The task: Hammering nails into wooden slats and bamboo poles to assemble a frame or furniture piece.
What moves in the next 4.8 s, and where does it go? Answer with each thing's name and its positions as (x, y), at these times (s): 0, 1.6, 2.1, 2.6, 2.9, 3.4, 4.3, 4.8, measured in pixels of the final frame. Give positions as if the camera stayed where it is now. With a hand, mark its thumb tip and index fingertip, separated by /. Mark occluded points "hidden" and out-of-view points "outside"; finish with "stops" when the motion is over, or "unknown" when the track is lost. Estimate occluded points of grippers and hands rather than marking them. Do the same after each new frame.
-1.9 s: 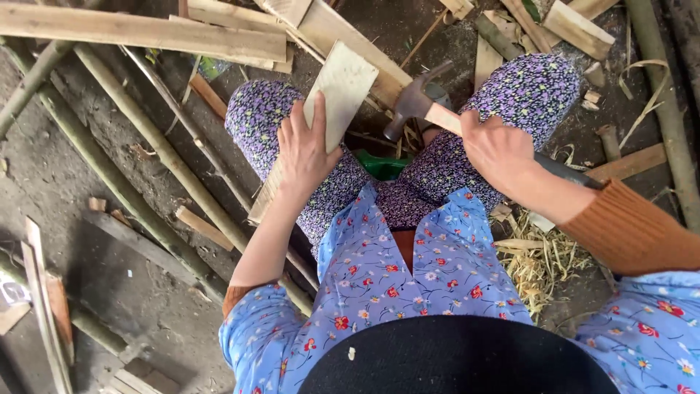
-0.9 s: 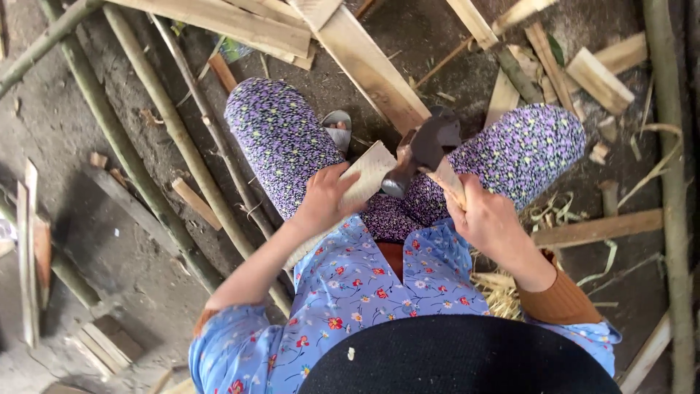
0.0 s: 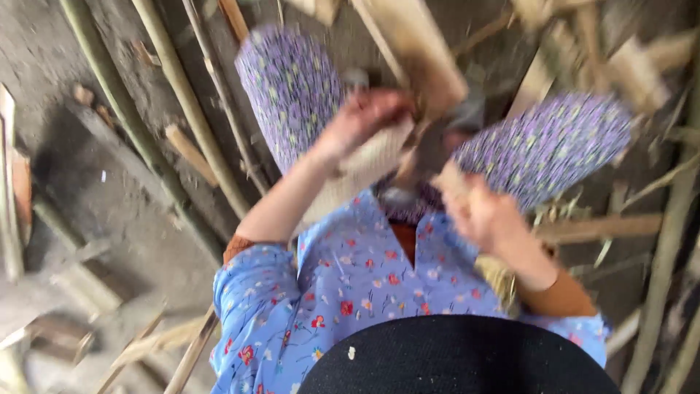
short pale wooden slat: (352, 175) (405, 109) (405, 112) (400, 123) (431, 98) (497, 40) (514, 36) (480, 35)
left hand: (394, 100)/(410, 104) (410, 95)/(419, 67) (419, 107)/(420, 77) (418, 98)/(419, 78) (466, 53)/(456, 38) outside (524, 74)/(543, 9) (463, 64)/(474, 33)
right hand: (450, 198)/(467, 184) (438, 148)/(445, 147) (451, 120)/(447, 111) (451, 130)/(453, 127) (497, 100)/(489, 86) (519, 43)/(511, 44) (522, 40)/(515, 46) (540, 40)/(535, 27)

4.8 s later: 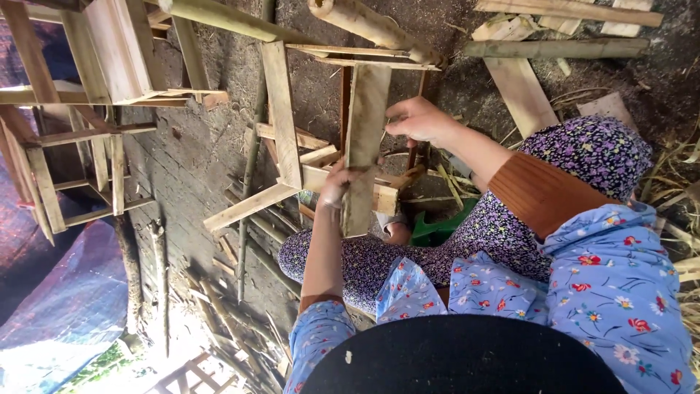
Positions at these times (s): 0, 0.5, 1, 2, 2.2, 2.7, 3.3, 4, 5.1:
short pale wooden slat: (364, 148) (368, 142) (371, 130) (364, 137) (343, 143) (359, 145) (360, 121) (374, 125) (384, 139)
left hand: (364, 174)/(364, 147) (360, 150)/(366, 144) (349, 135)/(356, 130) (373, 182)/(353, 148) (337, 179)/(346, 166) (351, 188)/(354, 164) (364, 178)/(348, 137) (386, 166)/(358, 132) (389, 169)/(359, 145)
right hand: (386, 129)/(388, 115) (388, 126)/(391, 115) (390, 116)/(392, 112) (387, 121)/(382, 118) (383, 124)/(376, 119) (388, 128)/(380, 114) (416, 119)/(417, 119) (411, 146)/(417, 151) (400, 180)/(406, 184)

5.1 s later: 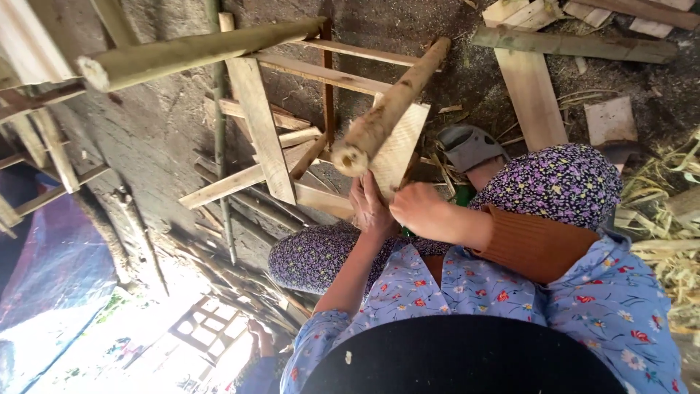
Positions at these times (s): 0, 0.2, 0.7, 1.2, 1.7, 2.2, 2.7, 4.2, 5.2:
short pale wooden slat: (392, 159) (397, 162) (389, 161) (388, 156) (383, 164) (371, 181) (377, 175) stops
left hand: (396, 187)/(367, 170) (400, 190)/(372, 174) (400, 187)/(364, 168) (398, 185)/(364, 163) (398, 190)/(363, 173) (384, 203)/(351, 192) (395, 202)/(358, 188) (399, 196)/(364, 178) (376, 201)/(361, 182)
right hand: (410, 206)/(416, 210) (414, 212)/(419, 220) (439, 170)/(444, 180) (441, 122)/(439, 111) (426, 118)/(422, 113) (416, 141)/(405, 137) (413, 131)/(411, 125) (415, 113)/(413, 104) (406, 123)/(402, 124)

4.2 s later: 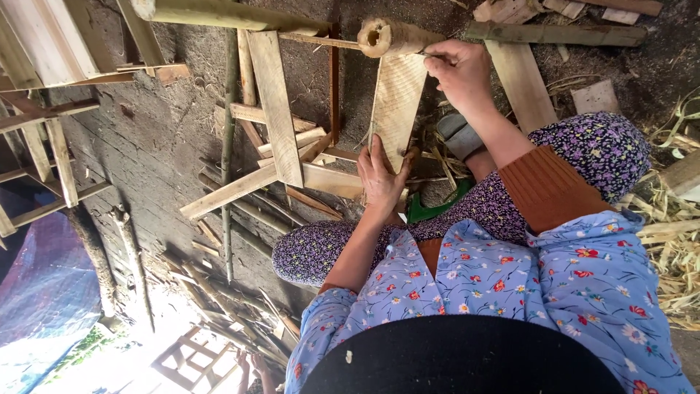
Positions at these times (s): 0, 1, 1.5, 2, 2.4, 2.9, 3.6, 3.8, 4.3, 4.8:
short pale wooden slat: (394, 123) (392, 125) (395, 137) (402, 131) (399, 121) (397, 123) (402, 125) stops
left hand: (410, 158)/(376, 135) (387, 162)/(372, 139) (368, 203)/(361, 199) (383, 208)/(385, 208) (383, 213)/(385, 214) (366, 173)/(359, 167) (389, 140)/(383, 126) (389, 126)/(369, 108) (391, 51)/(384, 41) (389, 49)/(390, 36)
right hand: (427, 59)/(425, 51) (418, 70)/(415, 72) (406, 91)/(407, 98) (412, 72)/(418, 87) (428, 44)/(430, 60) (433, 51)/(428, 46) (435, 53)/(432, 49) (435, 53)/(432, 50) (437, 54)/(438, 49) (437, 53)/(437, 48)

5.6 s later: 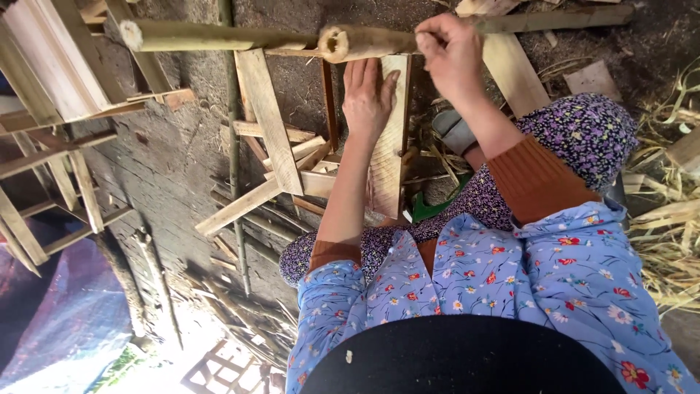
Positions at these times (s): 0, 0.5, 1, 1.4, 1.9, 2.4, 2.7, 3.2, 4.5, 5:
short pale wooden slat: (388, 136) (392, 133) (410, 119) (412, 116) (409, 119) (408, 117) (408, 115) (407, 115) (396, 121) (397, 126)
left hand: (395, 71)/(374, 53) (394, 65)/(375, 47) (407, 55)/(393, 33) (416, 62)/(394, 35) (408, 64)/(387, 39) (406, 66)/(384, 39) (403, 68)/(383, 41) (405, 67)/(383, 39) (404, 62)/(373, 35) (413, 59)/(372, 33)
right hand: (420, 34)/(417, 31) (426, 23)/(423, 12) (411, 82)/(420, 63) (409, 79)/(418, 56) (405, 83)/(405, 61) (406, 84)/(404, 63) (410, 82)/(408, 60) (408, 84)/(405, 63) (408, 90)/(410, 67) (408, 110)/(406, 98)

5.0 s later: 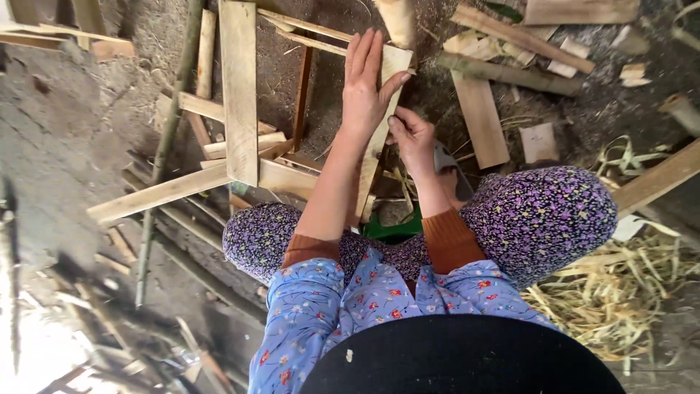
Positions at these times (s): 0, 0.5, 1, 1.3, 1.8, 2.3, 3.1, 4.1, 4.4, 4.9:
left hand: (409, 73)/(379, 35) (391, 70)/(378, 31) (392, 73)/(385, 45) (391, 68)/(386, 50) (387, 58)/(387, 43) (384, 48)/(388, 36) (378, 43)/(385, 30) (379, 47)/(383, 31) (375, 47)/(374, 29) (377, 55)/(390, 34)
right hand: (391, 121)/(391, 109) (395, 123)/(394, 112) (396, 125)/(395, 116) (394, 125)/(394, 118) (391, 119)/(391, 109) (415, 82)/(414, 75) (394, 47)/(390, 45) (405, 47)/(397, 34) (404, 50)/(401, 33) (397, 43)/(392, 38)

